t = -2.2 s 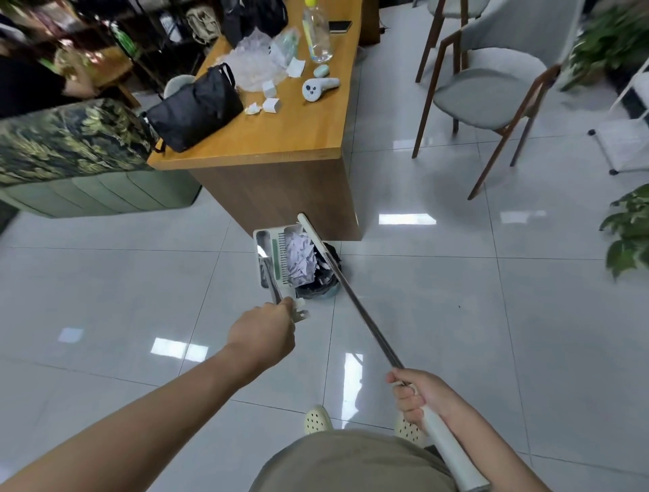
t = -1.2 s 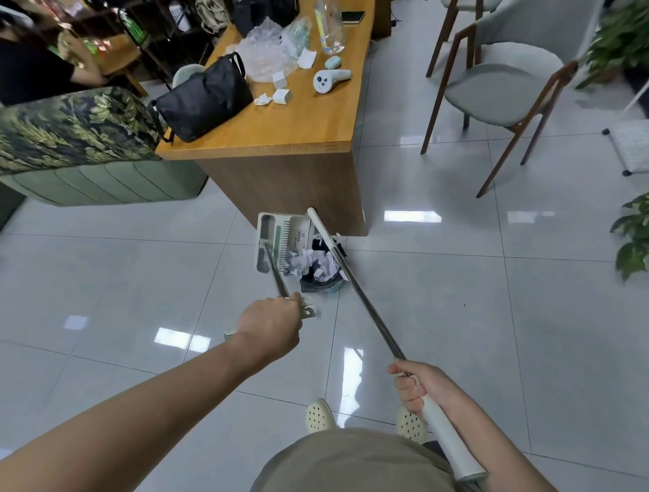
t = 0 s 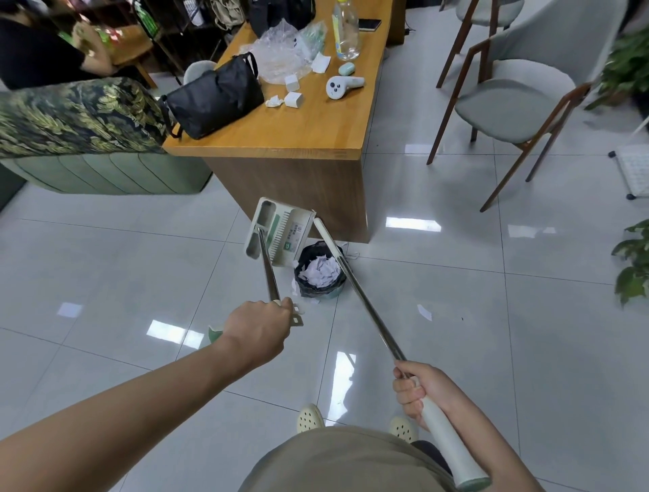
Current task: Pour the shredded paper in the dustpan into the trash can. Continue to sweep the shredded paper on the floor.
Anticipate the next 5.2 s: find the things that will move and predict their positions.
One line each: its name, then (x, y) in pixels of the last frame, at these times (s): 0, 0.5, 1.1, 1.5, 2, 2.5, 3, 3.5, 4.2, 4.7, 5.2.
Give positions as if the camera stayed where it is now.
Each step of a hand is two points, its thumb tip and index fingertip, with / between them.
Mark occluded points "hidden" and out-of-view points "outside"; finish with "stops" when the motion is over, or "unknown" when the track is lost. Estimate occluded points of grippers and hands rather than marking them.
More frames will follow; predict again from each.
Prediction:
white and green long-handled dustpan: (277, 233) (273, 243) (202, 355) outside outside outside hidden hidden hidden hidden hidden
broom with metal handle: (371, 309) (372, 310) (279, 321) (62, 443) outside outside hidden hidden hidden hidden hidden
left hand: (277, 316)/(282, 299) (263, 301)/(273, 288) (155, 399)/(159, 398) outside outside outside unknown
right hand: (391, 366)/(399, 375) (393, 363)/(402, 374) (309, 360)/(325, 359) (86, 460)/(102, 442) outside outside unknown

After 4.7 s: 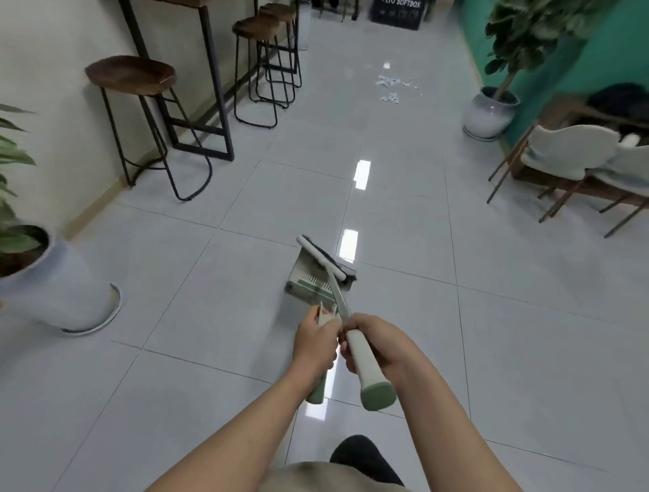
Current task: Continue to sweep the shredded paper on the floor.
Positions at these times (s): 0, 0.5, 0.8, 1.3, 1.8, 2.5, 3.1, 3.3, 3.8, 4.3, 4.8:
white and green long-handled dustpan: (313, 283) (380, 160) (379, 125) (385, 66) (398, 41) (405, 18) (408, 13) (401, 12) (393, 4) stops
broom with metal handle: (339, 296) (395, 150) (392, 114) (395, 58) (411, 22) (416, 14) (428, 9) (424, 16) (412, 13) (416, 7) (411, 4)
bunch of shredded white paper: (391, 86) (391, 86) (391, 86) (391, 86) (391, 86) (391, 86) (391, 86) (391, 86) (391, 86) (413, 3) outside
left hand: (337, 327)/(336, 326) (384, 183)/(385, 180) (386, 138)/(388, 138) (393, 73)/(391, 80) (402, 49)/(402, 49) (410, 24)/(409, 22) (410, 18)/(410, 16) (404, 17)/(404, 16) (390, 7)/(391, 5) (394, 7)/(395, 4) (397, 4)/(398, 1)
right hand: (344, 332)/(339, 332) (390, 158)/(387, 163) (390, 120)/(387, 124) (393, 65)/(391, 68) (411, 25)/(412, 25) (419, 18)/(419, 18) (431, 9)/(428, 12) (424, 18)/(424, 16) (409, 14)/(411, 14) (413, 9)/(416, 8) (412, 6)/(413, 6)

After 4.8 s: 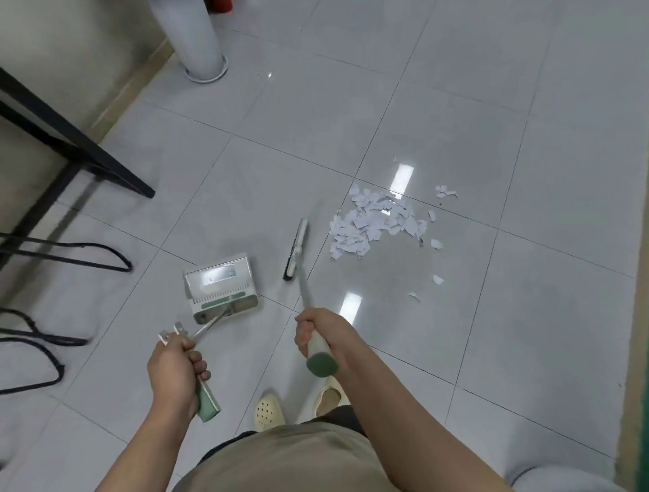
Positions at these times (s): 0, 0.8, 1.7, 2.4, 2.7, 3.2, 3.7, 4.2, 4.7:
white and green long-handled dustpan: (221, 290) (297, 219) (310, 148) (343, 164) (379, 169) (388, 166) (365, 175) (358, 191) (370, 167)
broom with metal handle: (305, 291) (420, 236) (406, 202) (488, 144) (478, 147) (434, 187) (447, 182) (470, 187) (414, 224)
bunch of shredded white paper: (373, 220) (406, 193) (375, 176) (387, 187) (387, 187) (387, 192) (378, 193) (360, 224) (373, 207)
left hand: (188, 349)/(184, 349) (272, 247)/(274, 245) (293, 159)/(294, 158) (318, 177)/(320, 177) (349, 185)/(353, 184) (370, 172)/(373, 170) (348, 186)/(350, 187) (334, 210)/(343, 207) (385, 187)/(386, 185)
right hand: (297, 328)/(305, 323) (423, 283)/(428, 282) (395, 225)/(408, 224) (485, 161)/(484, 165) (475, 169)/(474, 174) (464, 221)/(465, 231) (468, 215)/(479, 231) (472, 207)/(470, 218) (431, 257)/(431, 269)

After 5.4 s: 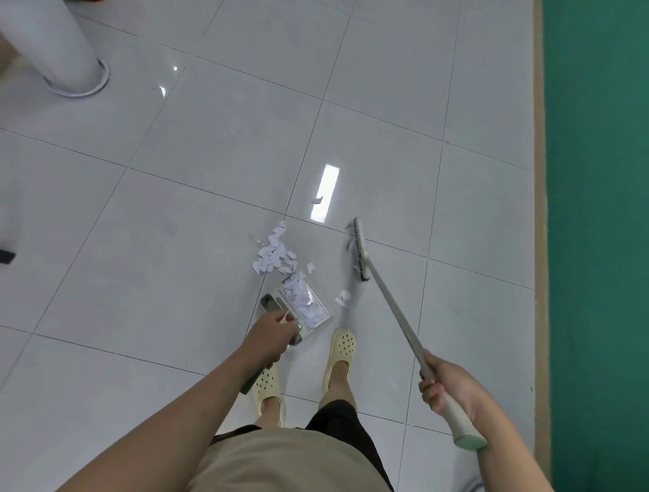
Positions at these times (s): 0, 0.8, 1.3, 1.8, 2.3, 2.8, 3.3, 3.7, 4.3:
white and green long-handled dustpan: (296, 308) (292, 316) (244, 321) (247, 289) (263, 279) (274, 312) (296, 325) (276, 316) (196, 325)
broom with metal handle: (401, 318) (371, 353) (374, 264) (330, 268) (352, 307) (400, 308) (343, 360) (379, 355) (301, 263)
bunch of shredded white paper: (298, 294) (296, 297) (252, 302) (261, 270) (265, 271) (282, 297) (298, 307) (290, 296) (222, 304)
left hand: (291, 338)/(296, 328) (290, 345)/(290, 339) (215, 367)/(218, 360) (232, 306)/(237, 302) (240, 298)/(246, 295) (239, 341)/(254, 328) (280, 332)/(290, 324) (252, 351)/(262, 342) (165, 371)/(166, 363)
right hand: (421, 354)/(431, 378) (419, 417)/(447, 444) (395, 286)/(407, 303) (356, 306)/(357, 318) (397, 341)/(413, 352) (423, 347)/(436, 370) (370, 417)/(372, 432) (422, 408)/(446, 435) (323, 294)/(326, 307)

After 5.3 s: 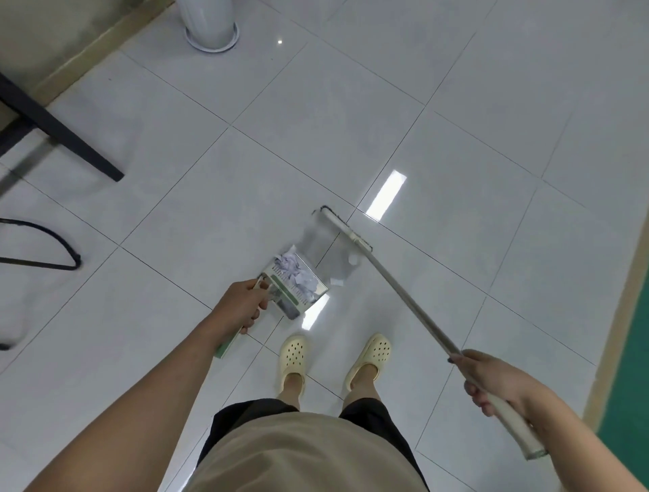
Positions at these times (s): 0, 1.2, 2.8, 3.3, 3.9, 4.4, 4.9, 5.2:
white and green long-handled dustpan: (291, 284) (311, 301) (288, 302) (309, 288) (405, 261) (449, 268) (256, 392) outside
broom with metal handle: (411, 302) (404, 357) (366, 363) (450, 353) (608, 336) (565, 351) (408, 466) outside
bunch of shredded white paper: (296, 273) (320, 290) (285, 290) (302, 279) (402, 246) (435, 259) (235, 400) outside
left hand: (261, 302)/(267, 303) (281, 315)/(277, 311) (260, 362)/(251, 359) (273, 408)/(262, 413) (388, 410)/(376, 421) (430, 420)/(419, 409) outside outside
right hand: (454, 361)/(453, 373) (434, 393)/(447, 418) (409, 406)/(433, 431) unknown

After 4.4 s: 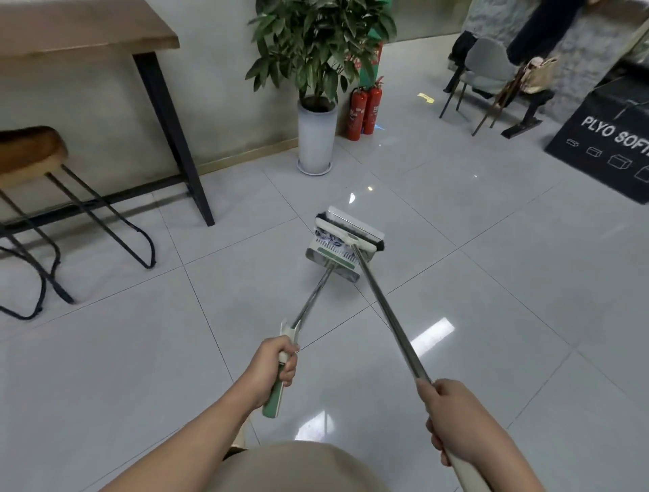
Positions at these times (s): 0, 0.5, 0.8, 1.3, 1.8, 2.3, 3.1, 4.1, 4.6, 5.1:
white and green long-handled dustpan: (339, 251) (206, 264) outside outside hidden hidden hidden hidden hidden hidden
broom with metal handle: (392, 321) (257, 329) (28, 383) outside hidden hidden hidden hidden hidden hidden
bunch of shredded white paper: (331, 240) (194, 261) outside outside hidden hidden hidden hidden hidden hidden
left hand: (295, 350)/(295, 351) (179, 370)/(179, 370) outside outside unknown
right hand: (421, 381)/(428, 407) (286, 389)/(292, 399) (75, 429)/(87, 440) outside outside unknown

